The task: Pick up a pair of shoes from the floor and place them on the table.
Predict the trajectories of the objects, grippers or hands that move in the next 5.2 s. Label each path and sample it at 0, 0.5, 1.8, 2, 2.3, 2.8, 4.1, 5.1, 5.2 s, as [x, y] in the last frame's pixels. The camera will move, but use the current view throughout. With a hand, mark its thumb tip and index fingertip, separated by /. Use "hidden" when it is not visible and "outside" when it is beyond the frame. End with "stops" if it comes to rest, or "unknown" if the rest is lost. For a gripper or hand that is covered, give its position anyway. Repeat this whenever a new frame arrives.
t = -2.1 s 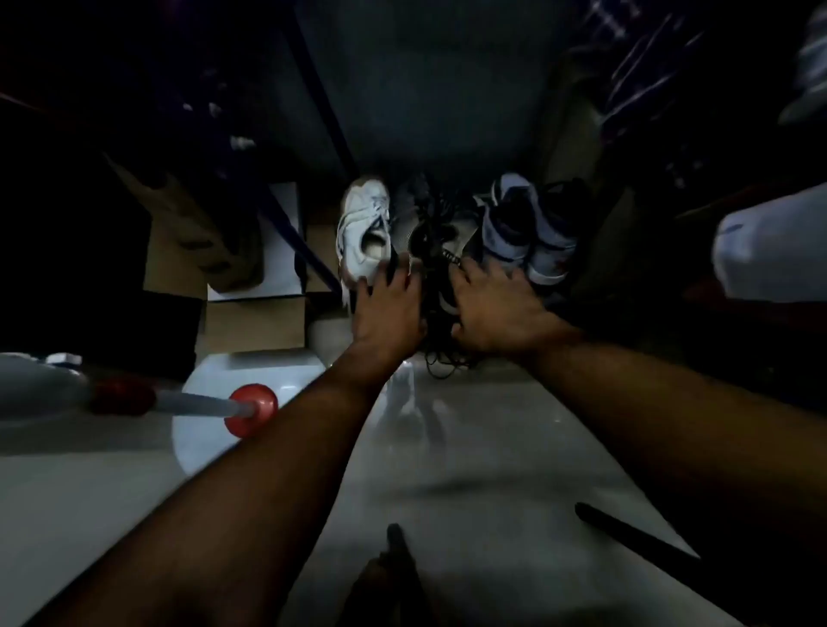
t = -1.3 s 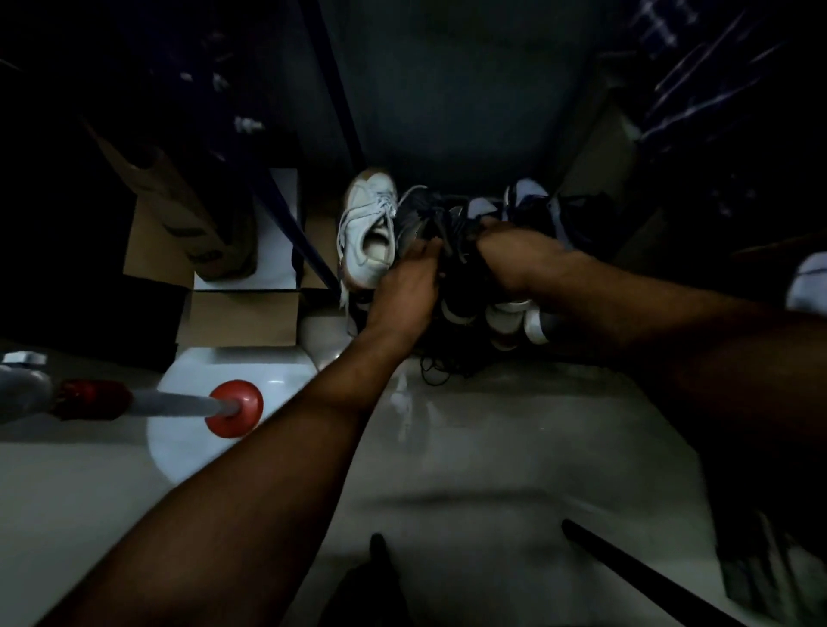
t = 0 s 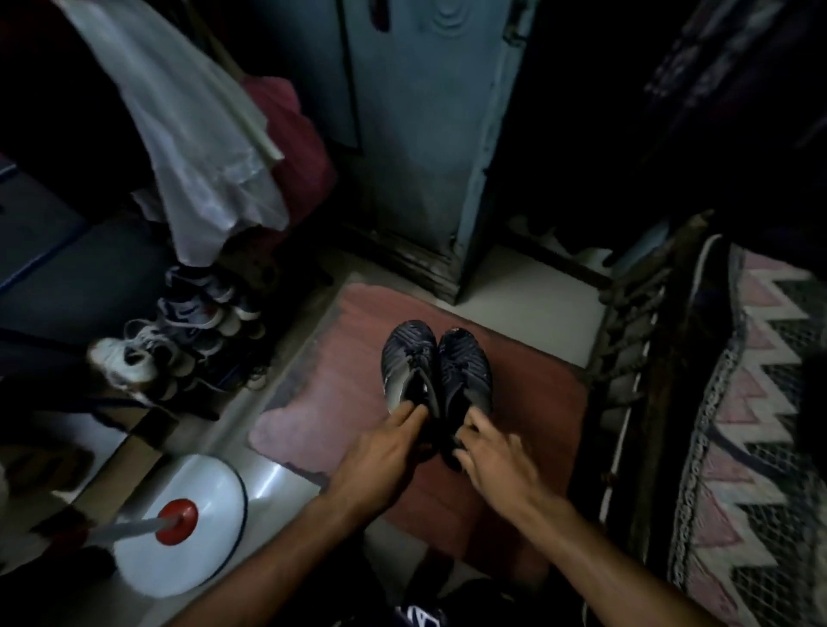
dark grey football shoe: [410, 375] [420, 416] hidden hidden hidden hidden [417, 424] stops
dark grey football shoe: [465, 380] [466, 425] hidden hidden hidden hidden [476, 426] stops
bundle of black shoelaces: outside outside outside outside outside outside [422, 305] [435, 432] [409, 411]
left hand: [434, 444]/[424, 434] [409, 495]/[412, 467] outside outside outside outside [448, 240]/[437, 250] [437, 396]/[450, 403] [413, 379]/[423, 382]
right hand: [453, 449]/[459, 437] [447, 526]/[454, 485] outside outside outside outside [415, 257]/[391, 262] [441, 381]/[455, 394] [413, 363]/[419, 374]

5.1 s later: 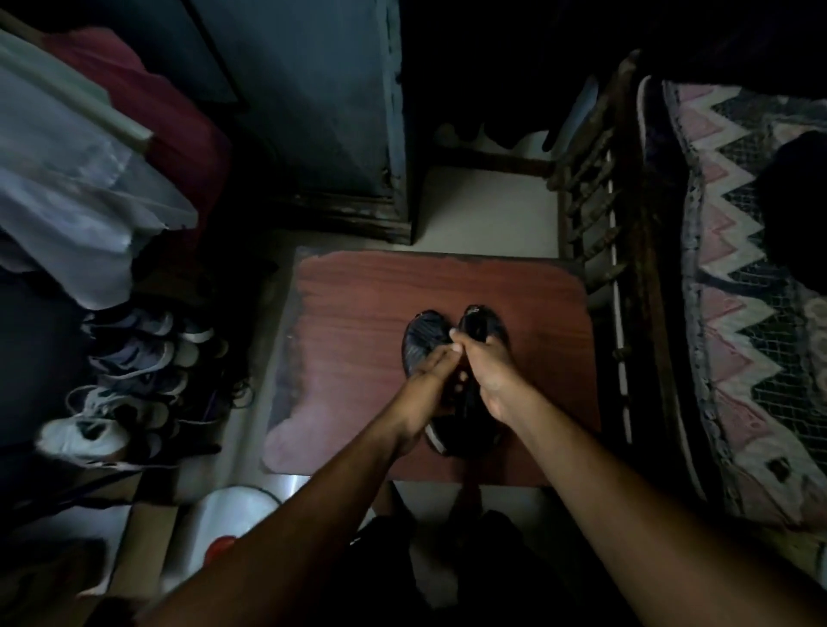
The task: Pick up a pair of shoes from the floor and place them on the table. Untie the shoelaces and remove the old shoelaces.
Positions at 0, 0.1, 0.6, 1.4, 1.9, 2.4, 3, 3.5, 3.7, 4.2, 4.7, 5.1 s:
dark grey football shoe: [425, 352] [425, 352] [425, 352] [425, 352] [425, 352] [425, 352] [425, 352] [461, 462] [458, 452] [474, 462] [511, 419] [532, 416]
dark grey football shoe: [483, 343] [483, 343] [483, 343] [483, 343] [483, 343] [483, 343] [483, 343] [508, 420] [488, 383] [436, 352] [449, 379] [456, 374]
bundle of black shoelaces: [460, 381] [423, 371] [326, 328] [338, 421] stops
old black shoelace: hidden hidden hidden hidden hidden hidden hidden hidden hidden hidden [451, 416] [450, 388]
left hand: [454, 347]/[467, 347] [419, 338]/[428, 336] [331, 332]/[327, 333] [406, 374]/[394, 341] [429, 368]/[415, 336] [413, 390]/[404, 360] [418, 429]/[415, 400] [464, 455]/[479, 421] [458, 439]/[475, 401] [467, 428]/[441, 395] [456, 428]/[446, 391] [441, 386]/[444, 369]
right hand: [450, 328]/[466, 336] [411, 322]/[419, 330] [327, 308]/[341, 305] [519, 359]/[512, 349] [534, 350]/[527, 338] [527, 380]/[519, 363] [533, 428]/[527, 410] [462, 528]/[481, 451] [464, 482]/[468, 429] [465, 425]/[470, 410] [480, 435]/[487, 407] [445, 389]/[443, 374]

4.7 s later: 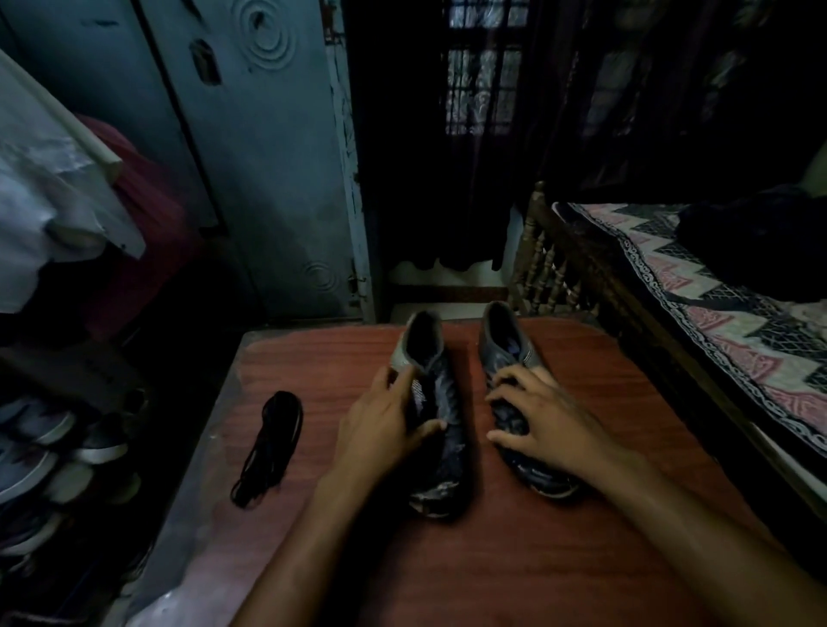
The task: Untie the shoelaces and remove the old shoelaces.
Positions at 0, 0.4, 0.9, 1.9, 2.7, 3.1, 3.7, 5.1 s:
dark grey football shoe: [521, 394] [539, 372] stops
dark grey football shoe: [433, 414] [441, 411] [436, 407] [429, 396] stops
old black shoelace: [437, 407] [430, 373] [424, 368] [418, 370] [431, 377] [420, 369] [428, 377] [442, 381]
left hand: [447, 424]/[424, 371] [417, 376]/[418, 349] [419, 370]/[420, 358] [410, 368]/[418, 348] [431, 385]/[433, 373] [412, 369]/[420, 361] [427, 390]/[436, 363] [414, 372]/[422, 353]
right hand: [485, 436]/[486, 396] [423, 376]/[418, 354] [429, 361]/[429, 361] [418, 368]/[422, 370] [428, 375]/[428, 365] [419, 376]/[424, 376] [418, 373]/[417, 365] [424, 376]/[434, 385]

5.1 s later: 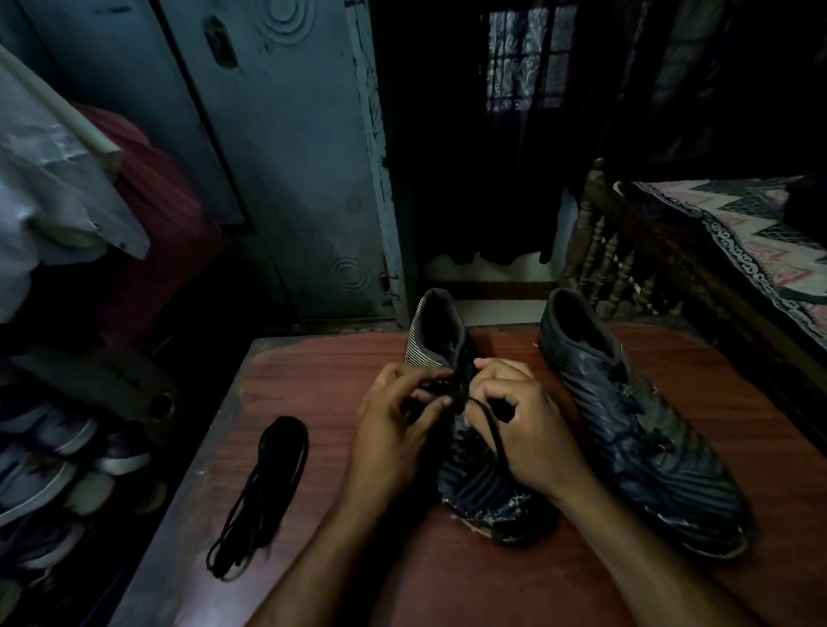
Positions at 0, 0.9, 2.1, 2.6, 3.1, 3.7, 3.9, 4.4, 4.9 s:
dark grey football shoe: [468, 429] [473, 422] [454, 414] [454, 412] [458, 423] [454, 453] [465, 451] stops
old black shoelace: [483, 414] [532, 382] [502, 403] [482, 396] [462, 397] [449, 402] [456, 397] [454, 403] [460, 393]
left hand: [446, 399]/[456, 375] [457, 414]/[454, 376] [463, 406]/[436, 359] [472, 415]/[440, 373] [448, 390]/[438, 386] [450, 396]/[448, 400] [452, 396]/[454, 398] [452, 403]/[458, 381] [464, 404]/[451, 378]
right hand: [459, 407]/[472, 420] [559, 323]/[525, 344] [531, 348]/[533, 339] [485, 379]/[488, 389] [478, 396]/[473, 367] [453, 410]/[446, 366] [464, 396]/[466, 390] [466, 409]/[456, 394] [464, 395]/[471, 383]

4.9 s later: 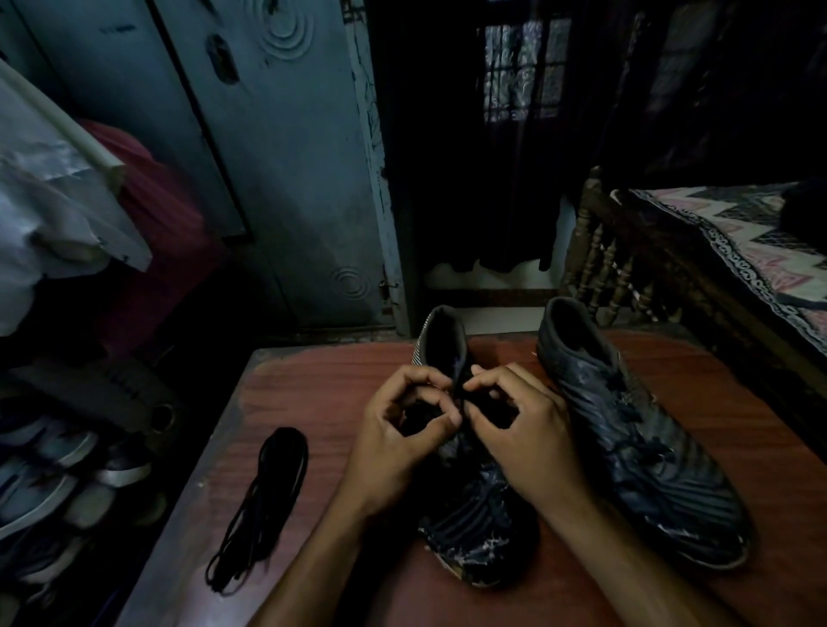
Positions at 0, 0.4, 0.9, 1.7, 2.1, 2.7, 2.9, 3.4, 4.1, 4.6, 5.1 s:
dark grey football shoe: [465, 459] [467, 453] [466, 460] [468, 451] [468, 454] [469, 454] [468, 451] [471, 451] [466, 443] [466, 439] [463, 445]
old black shoelace: [459, 403] [469, 405] [477, 387] [455, 407] [461, 426] [459, 428] [459, 428] [463, 414] [462, 422] [457, 410] [453, 420]
left hand: [463, 414]/[449, 388] [444, 401]/[457, 381] [442, 392]/[439, 365] [448, 411]/[449, 407] [449, 410]/[453, 389] [457, 433]/[468, 418] [451, 443]/[467, 423] [458, 408]/[461, 426] [461, 406]/[460, 429] [408, 394]/[394, 391] [421, 420]/[436, 402]
right hand: [463, 404]/[470, 393] [471, 401]/[486, 406] [494, 373]/[494, 380] [464, 401]/[471, 387] [451, 423]/[459, 416] [470, 381]/[478, 417] [456, 394]/[464, 418] [458, 393]/[469, 437] [438, 438]/[466, 478] [485, 391]/[480, 388] [456, 430]/[461, 417]

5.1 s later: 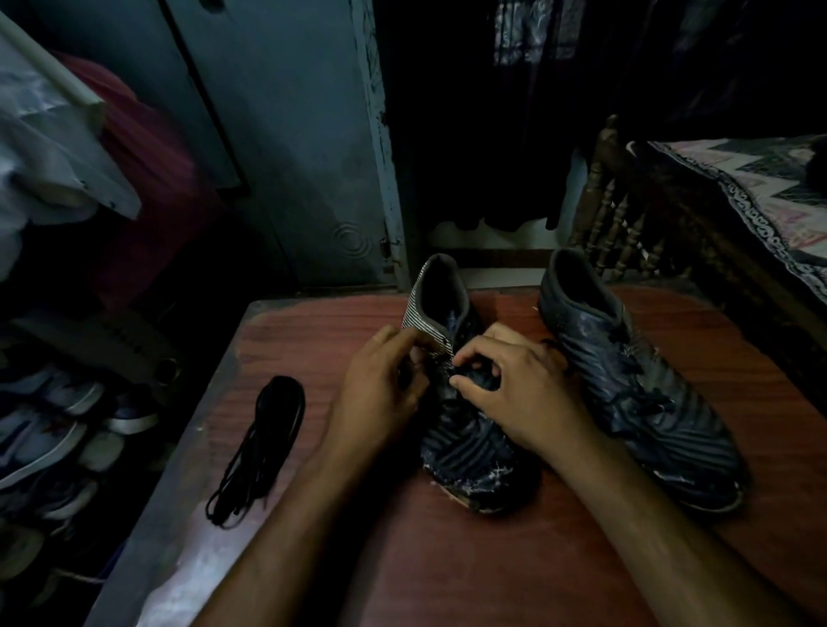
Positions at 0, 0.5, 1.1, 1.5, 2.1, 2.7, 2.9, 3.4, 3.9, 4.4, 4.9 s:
dark grey football shoe: [459, 394] [458, 392] [451, 392] [455, 386] [454, 378] [455, 370] [453, 362] stops
old black shoelace: [450, 370] [453, 369] [446, 362] [452, 362] [444, 360] [455, 361] [449, 355] [434, 347] [440, 347] [450, 360] [454, 359]
left hand: [417, 370]/[433, 352] [448, 368]/[450, 344] [436, 349]/[435, 345] [446, 361]/[442, 346] [431, 356]/[431, 362] [440, 363]/[448, 348] [437, 356]/[438, 359] [426, 342]/[432, 346] [428, 343]/[439, 346] [432, 355]/[426, 346] [443, 361]/[444, 344]
right hand: [452, 380]/[458, 367] [458, 358]/[458, 362] [447, 372]/[452, 353] [459, 363]/[460, 353] [450, 377]/[459, 356] [440, 424]/[477, 393] [454, 417]/[477, 378] [457, 409]/[473, 368] [455, 399]/[472, 365] [456, 367]/[458, 361] [456, 361]/[455, 371]

